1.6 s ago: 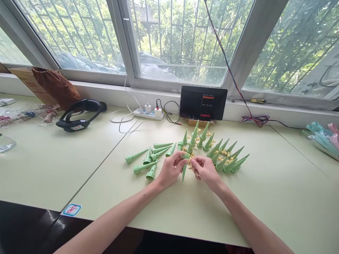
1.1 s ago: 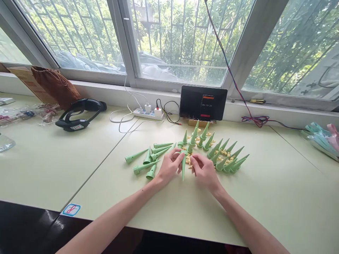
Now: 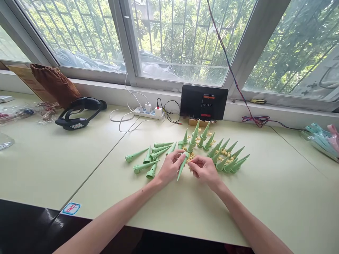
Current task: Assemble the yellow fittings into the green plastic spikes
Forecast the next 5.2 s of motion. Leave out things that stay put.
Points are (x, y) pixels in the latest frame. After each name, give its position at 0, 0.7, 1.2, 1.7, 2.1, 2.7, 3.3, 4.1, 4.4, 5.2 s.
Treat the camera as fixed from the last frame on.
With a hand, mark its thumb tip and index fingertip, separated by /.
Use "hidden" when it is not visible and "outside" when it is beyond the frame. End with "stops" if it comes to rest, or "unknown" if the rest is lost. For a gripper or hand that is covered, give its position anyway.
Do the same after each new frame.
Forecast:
right hand: (188, 162)/(191, 167) (189, 159)/(192, 166) (190, 161)/(188, 163) (190, 161)/(190, 168) (191, 163)/(192, 171) (187, 166)/(194, 174) (188, 165)/(190, 172) stops

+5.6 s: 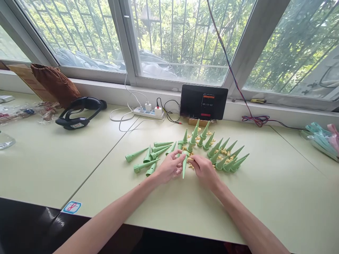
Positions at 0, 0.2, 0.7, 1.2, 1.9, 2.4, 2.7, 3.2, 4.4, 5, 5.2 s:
left hand: (187, 154)/(185, 156) (188, 154)/(185, 154) (189, 157)/(188, 156) (191, 159)/(190, 155) (191, 159)/(190, 154) (190, 158)/(189, 154) (190, 158)/(188, 155) (189, 156)/(187, 155) (190, 158)/(189, 154) (190, 157)/(192, 153) (189, 156)/(192, 153)
right hand: (190, 160)/(189, 165) (190, 159)/(189, 164) (191, 160)/(194, 168) (190, 158)/(195, 168) (191, 157)/(195, 168) stops

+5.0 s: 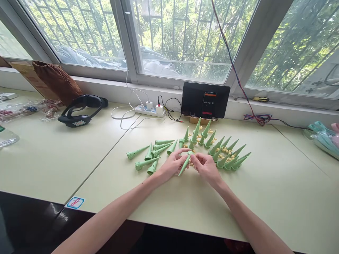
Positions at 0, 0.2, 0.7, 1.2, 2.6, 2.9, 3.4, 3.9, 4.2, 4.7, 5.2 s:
green plastic spike: (185, 163) (186, 164) (185, 164) (184, 161) (179, 167) (180, 166) (180, 165) (180, 164) stops
yellow plastic fitting: hidden hidden hidden (197, 153) (188, 154) (186, 156) (186, 154) (188, 156) (188, 157) (190, 156) (197, 151)
left hand: (191, 155)/(193, 151) (190, 154)/(193, 151) (191, 155)/(194, 152) (188, 154)/(187, 150) (185, 154)/(187, 154) (188, 156)/(189, 157) (186, 154)/(188, 156) (188, 157)/(194, 156) (188, 157)/(191, 162) (189, 158)/(189, 161) (181, 153)/(181, 152)
right hand: (191, 155)/(192, 165) (192, 154)/(193, 165) (191, 155)/(193, 167) (196, 152)/(198, 163) (190, 158)/(186, 155) (187, 158)/(184, 161) (189, 157)/(185, 158) (192, 156)/(188, 157) (191, 156)/(188, 157) (192, 155)/(191, 157) (198, 151)/(197, 151)

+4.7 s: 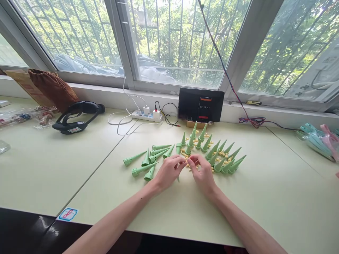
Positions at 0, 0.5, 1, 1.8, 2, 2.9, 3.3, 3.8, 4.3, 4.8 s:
green plastic spike: (177, 169) (176, 168) (177, 166) (179, 165) stops
yellow plastic fitting: (187, 161) (194, 156) (194, 155) (192, 157) (191, 158) (186, 160) stops
left hand: (186, 162)/(187, 166) (179, 158)/(179, 157) (177, 157)/(177, 155) (180, 156)/(182, 156) (180, 156)/(182, 156) (182, 158)/(184, 157) (182, 159)/(184, 158) (185, 165)/(186, 157) stops
right hand: (189, 159)/(189, 161) (195, 156)/(194, 155) (196, 156)/(193, 155) (194, 157)/(191, 158) (192, 158)/(190, 158) (187, 161)/(185, 161) (186, 162)/(185, 162) (188, 160)/(186, 164) (190, 158)/(193, 172) (187, 161)/(186, 165)

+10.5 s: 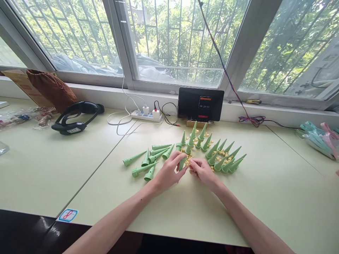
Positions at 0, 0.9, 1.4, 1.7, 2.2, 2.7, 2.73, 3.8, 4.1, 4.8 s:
green plastic spike: (182, 164) (175, 151) (174, 152) (172, 159) (172, 159) (172, 159) (172, 159) hidden hidden hidden
yellow plastic fitting: (188, 162) hidden hidden hidden (177, 157) (177, 157) (177, 157) (177, 157) hidden hidden
green plastic spike: hidden hidden hidden (172, 149) (168, 151) (166, 149) (166, 148) (173, 162) (175, 162) (177, 163)
left hand: (186, 167)/(189, 159) (178, 151)/(181, 143) (180, 149)/(180, 144) (171, 144)/(170, 144) (167, 156)/(167, 156) (168, 151)/(168, 149) (168, 150)/(168, 147) (174, 146)/(180, 150) (176, 147)/(182, 152) (178, 147)/(183, 152)
right hand: (188, 159)/(196, 169) (183, 163)/(192, 173) (181, 165)/(190, 174) (182, 165)/(191, 174) (184, 165)/(194, 174) (184, 165)/(194, 174) (184, 165)/(194, 174) (188, 162)/(184, 158) (187, 162)/(182, 157) (186, 162)/(182, 161)

